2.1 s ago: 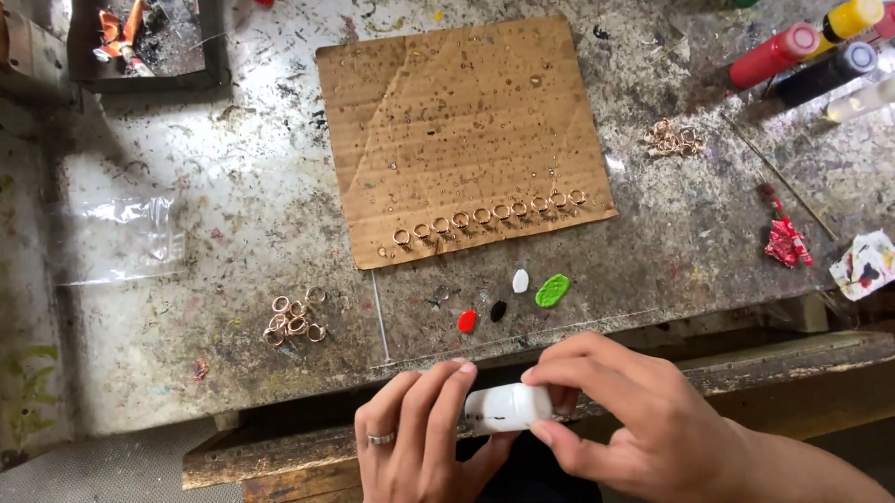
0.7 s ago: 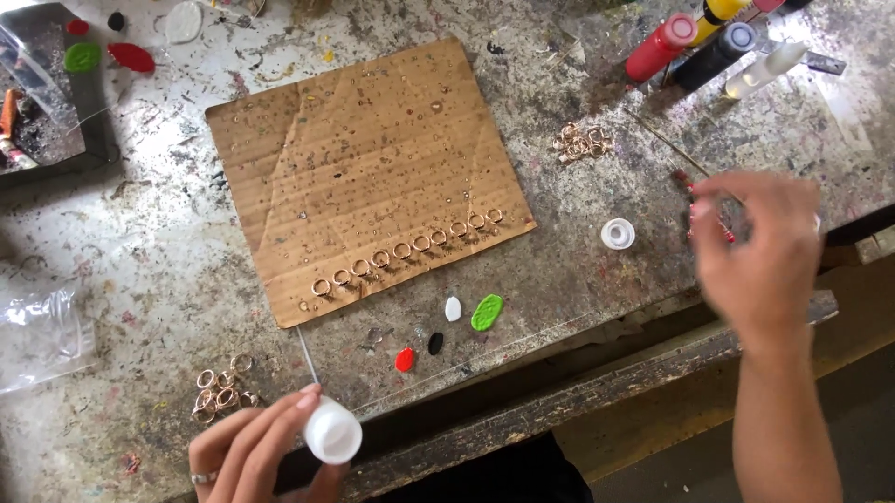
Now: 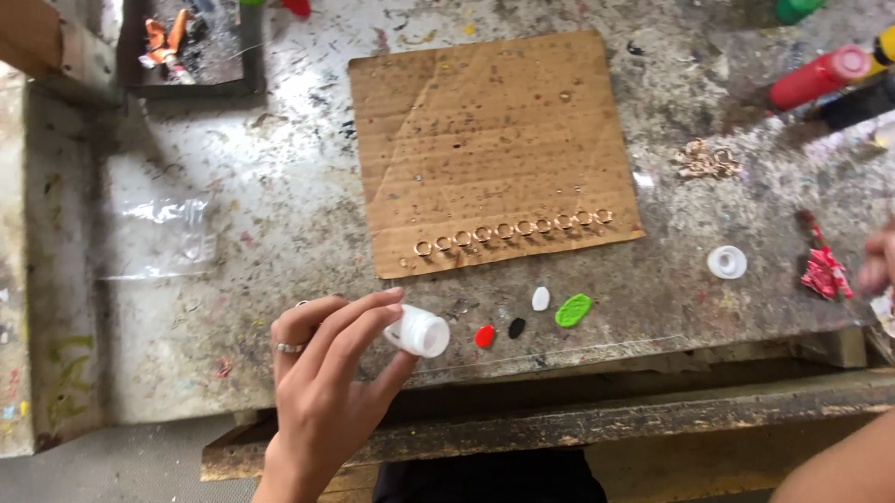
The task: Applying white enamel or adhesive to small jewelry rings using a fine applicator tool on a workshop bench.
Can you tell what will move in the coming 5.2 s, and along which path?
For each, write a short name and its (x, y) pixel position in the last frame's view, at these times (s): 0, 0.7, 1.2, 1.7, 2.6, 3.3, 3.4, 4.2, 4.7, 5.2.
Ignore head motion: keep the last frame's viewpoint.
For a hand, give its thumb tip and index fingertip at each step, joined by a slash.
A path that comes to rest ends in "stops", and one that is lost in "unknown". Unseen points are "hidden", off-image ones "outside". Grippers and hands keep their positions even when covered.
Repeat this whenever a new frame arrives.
small white bottle: (415, 331) (419, 328) (423, 328) (425, 328) (407, 310) (402, 306) (401, 306) (404, 308) (411, 313) (418, 323)
thin wooden applicator stick: (778, 244) (651, 375) (542, 370) (539, 351) (577, 309) (539, 308) (539, 308) (515, 302) (515, 325) (484, 339)
left hand: (423, 335)/(394, 312) (419, 331)/(396, 310) (419, 328)/(401, 310) (420, 330)/(402, 310) (410, 310)/(382, 292) (399, 304)/(375, 291) (399, 306)/(375, 291) (401, 307)/(377, 293) (404, 317)/(390, 297) (402, 324)/(398, 308)
right hand: (864, 244)/(860, 279) (623, 414)/(633, 395) (500, 374)/(487, 354) (495, 369)/(481, 345) (581, 343)/(596, 327) (561, 336)/(578, 323) (560, 336)/(574, 323) (527, 327)/(534, 313) (551, 385)/(566, 365) (487, 383)/(484, 352)

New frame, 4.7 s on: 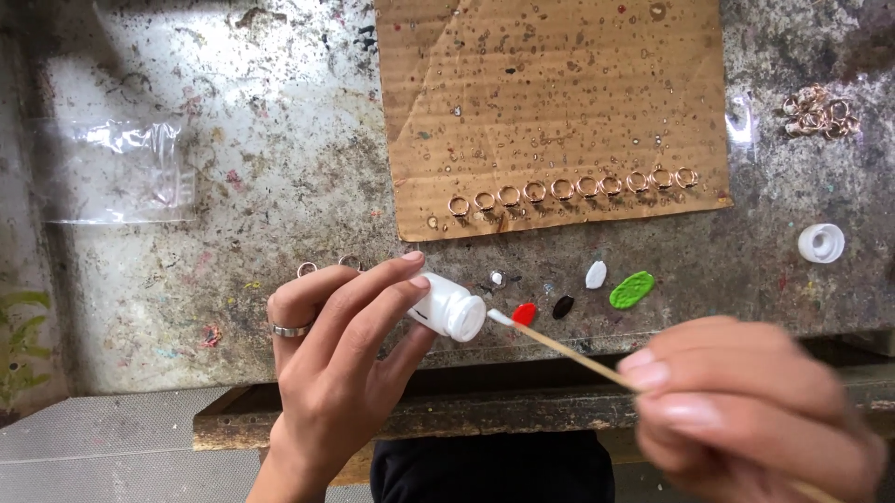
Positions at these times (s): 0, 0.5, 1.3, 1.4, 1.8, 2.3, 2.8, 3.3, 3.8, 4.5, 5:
small white bottle: (446, 306) (458, 323) (452, 315) (447, 313) (440, 302) (436, 300) (436, 298) (437, 301) (443, 310) (452, 333) (452, 334)
thin wooden applicator stick: (671, 408) (605, 428) (647, 420) (652, 418) (697, 399) (690, 368) (678, 361) (671, 371) (679, 417) (577, 424) (600, 425)
left hand: (437, 310)/(421, 285) (438, 324)/(432, 302) (444, 320)/(422, 294) (441, 314)/(419, 291) (435, 302)/(411, 280) (431, 298)/(404, 282) (428, 299)/(404, 280) (427, 301)/(405, 278) (430, 320)/(416, 288) (429, 341)/(423, 309) (434, 340)/(422, 310)
right hand: (632, 421)/(658, 401) (554, 420)/(560, 385) (582, 412)/(610, 387) (592, 416)/(626, 392) (666, 403)/(709, 397) (657, 369)/(694, 362) (609, 345)/(633, 328) (601, 347)/(623, 329) (630, 420)/(663, 406) (537, 420)/(545, 390) (548, 430)/(555, 388)

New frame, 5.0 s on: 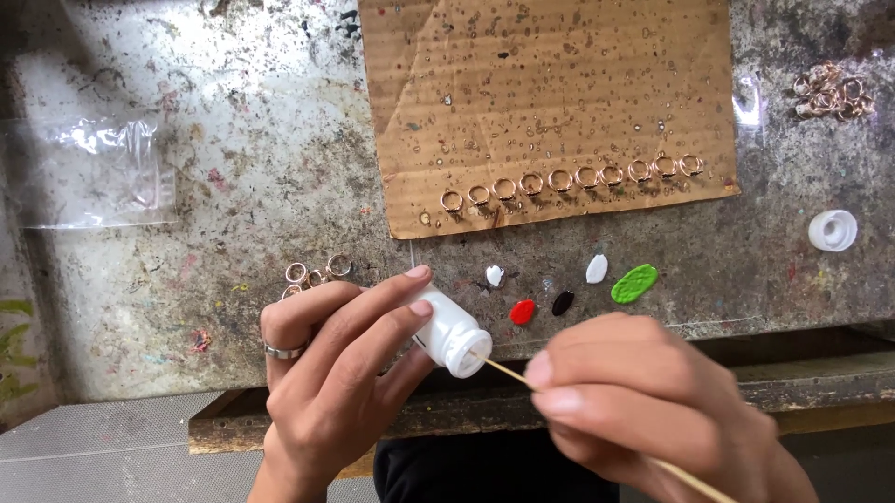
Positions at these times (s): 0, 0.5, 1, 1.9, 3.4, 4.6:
small white bottle: (450, 334) (435, 313) (426, 301) (430, 298) (449, 366) (433, 335)
thin wooden applicator stick: (608, 430) (652, 414) (687, 373) (677, 365) (871, 409) (630, 468)
left hand: (432, 340)/(418, 309) (430, 314)/(402, 289) (421, 299)/(393, 283) (423, 298)/(397, 278) (457, 363)/(420, 342) (421, 331)/(406, 328)
right hand: (553, 435)/(560, 392) (631, 429)/(666, 413) (673, 376)/(704, 379) (606, 347)/(629, 330) (823, 400)/(812, 396) (561, 442)/(546, 417)

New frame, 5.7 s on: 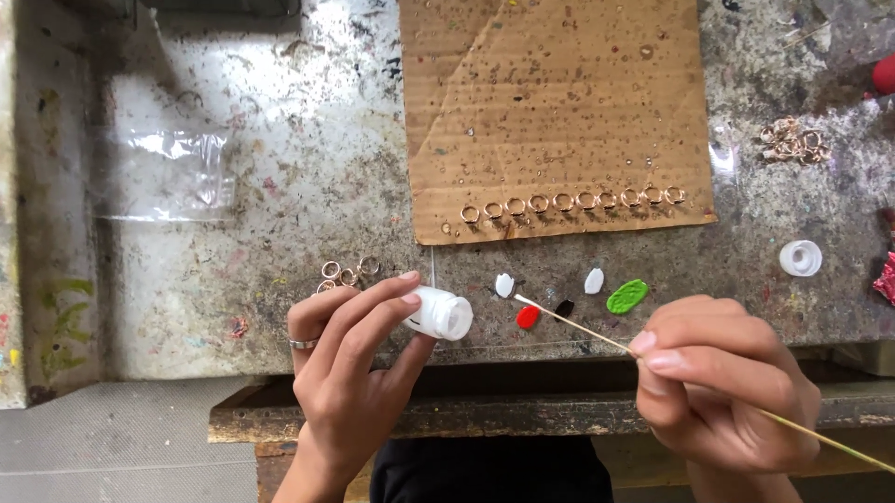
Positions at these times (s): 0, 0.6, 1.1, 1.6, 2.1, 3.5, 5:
small white bottle: (436, 313) (432, 313) (431, 316) (421, 410) hidden hidden (509, 422)
white bottle cap: (800, 257) (800, 257) (800, 257) (800, 257) (800, 257) (800, 257) (689, 351)
thin wooden applicator stick: (706, 384) (650, 354) (685, 374) outside outside outside outside
left hand: (433, 313)/(411, 300) (428, 316)/(404, 301) (429, 317)/(403, 304) (395, 401)/(404, 371) (432, 347)/(451, 327) unknown
right hand: (651, 366)/(664, 359) (599, 345)/(614, 327) (625, 361)/(643, 345) outside outside outside (698, 375)/(711, 339)

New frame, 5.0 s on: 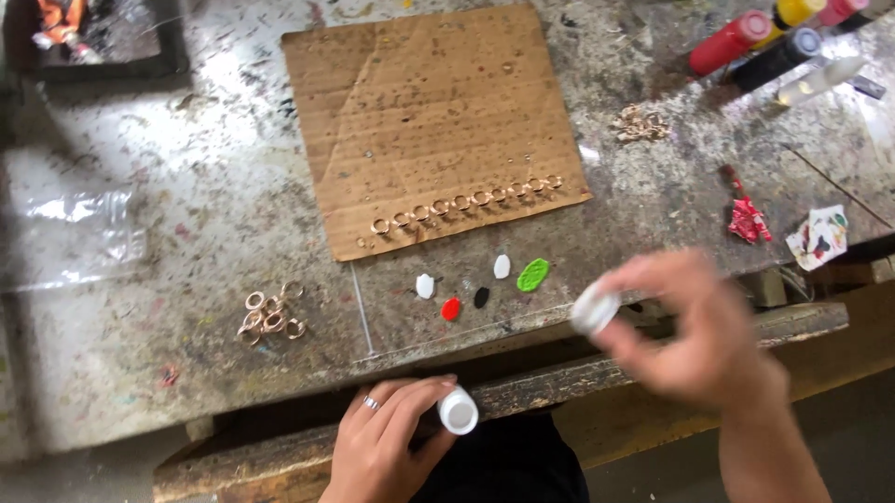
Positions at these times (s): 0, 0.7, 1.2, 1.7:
small white bottle: (453, 408) (441, 418) (516, 376) (616, 320)
white bottle cap: (594, 309) (445, 421) hidden hidden
right hand: (604, 327)/(606, 293) (478, 462)/(449, 434) (478, 444)/(465, 428) (656, 359)/(657, 347)

